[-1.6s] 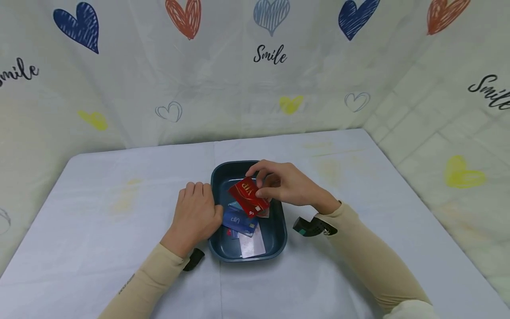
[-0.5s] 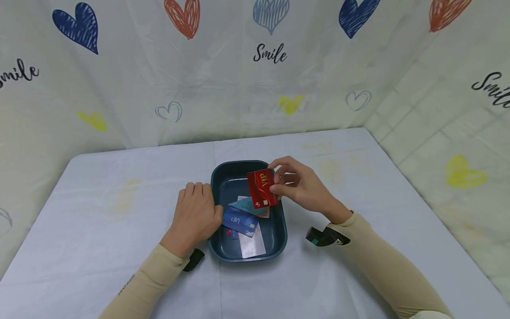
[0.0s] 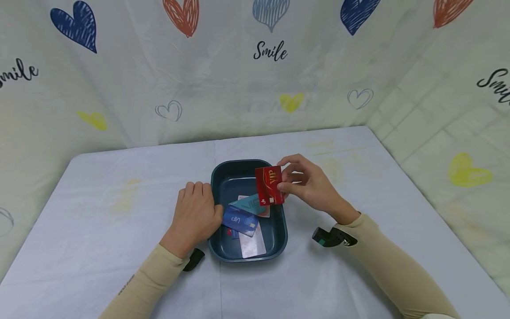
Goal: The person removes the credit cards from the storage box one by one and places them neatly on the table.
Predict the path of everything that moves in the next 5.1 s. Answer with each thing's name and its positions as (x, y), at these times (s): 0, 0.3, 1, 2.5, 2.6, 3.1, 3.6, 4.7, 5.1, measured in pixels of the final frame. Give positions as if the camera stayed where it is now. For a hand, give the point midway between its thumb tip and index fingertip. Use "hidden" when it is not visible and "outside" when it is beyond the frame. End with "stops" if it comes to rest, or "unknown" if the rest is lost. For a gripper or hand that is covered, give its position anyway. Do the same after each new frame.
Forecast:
red VIP card: (269, 185) (274, 183) (281, 176) (299, 170) (300, 171) (302, 174) (301, 177) (301, 184) (300, 185)
right hand: (286, 176) (290, 173) (297, 166) (314, 159) (314, 160) (316, 163) (313, 167) (313, 173) (312, 176)

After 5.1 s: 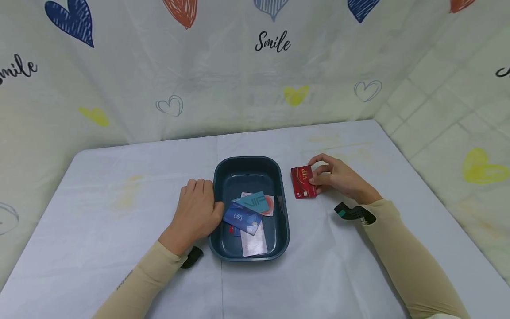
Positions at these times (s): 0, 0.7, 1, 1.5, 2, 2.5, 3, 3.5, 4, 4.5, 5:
right hand: (317, 172) (316, 175) (315, 176) (314, 177) (314, 177) (313, 172) (304, 171) (281, 173) (259, 178) (247, 193) (243, 197)

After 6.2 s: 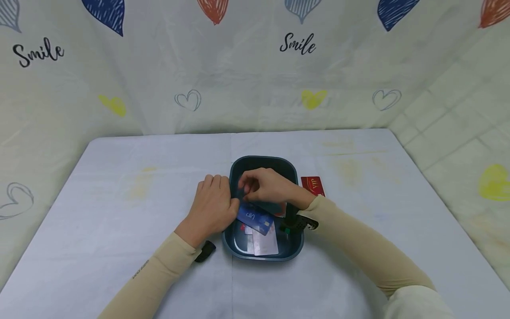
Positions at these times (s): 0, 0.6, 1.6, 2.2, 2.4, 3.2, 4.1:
blue VIP card: (255, 218) (255, 218) (253, 214) (253, 211) (253, 210) (254, 207) (257, 207)

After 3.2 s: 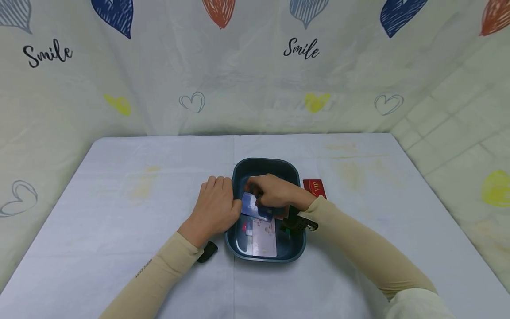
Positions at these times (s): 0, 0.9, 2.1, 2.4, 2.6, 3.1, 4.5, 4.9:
blue VIP card: (257, 208) (259, 209) (265, 213) (266, 213) (266, 213) (268, 212) (293, 199) (302, 196)
right hand: (256, 198) (261, 198) (269, 200) (271, 200) (271, 200) (274, 199) (304, 185) (315, 182)

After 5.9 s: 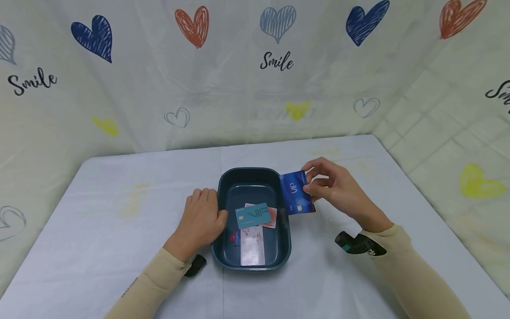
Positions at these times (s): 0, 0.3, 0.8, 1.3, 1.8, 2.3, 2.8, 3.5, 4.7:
blue VIP card: (296, 192) (301, 189) (306, 187) (308, 186) (309, 187) (310, 188) (315, 187) (320, 189) (325, 194)
right hand: (310, 179) (316, 176) (320, 174) (322, 174) (324, 175) (325, 176) (329, 177) (333, 180) (335, 184)

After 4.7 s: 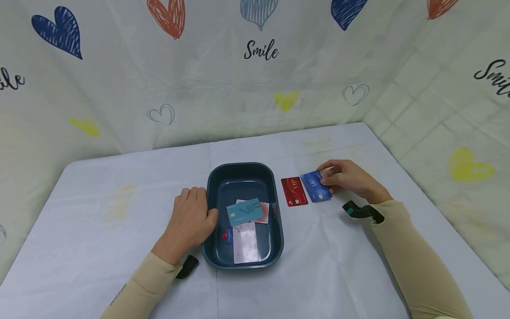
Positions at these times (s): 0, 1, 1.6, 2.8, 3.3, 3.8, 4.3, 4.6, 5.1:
right hand: (326, 176) (327, 180) (327, 181) (320, 175) (312, 176) (299, 180) (286, 183) (279, 183) (265, 193)

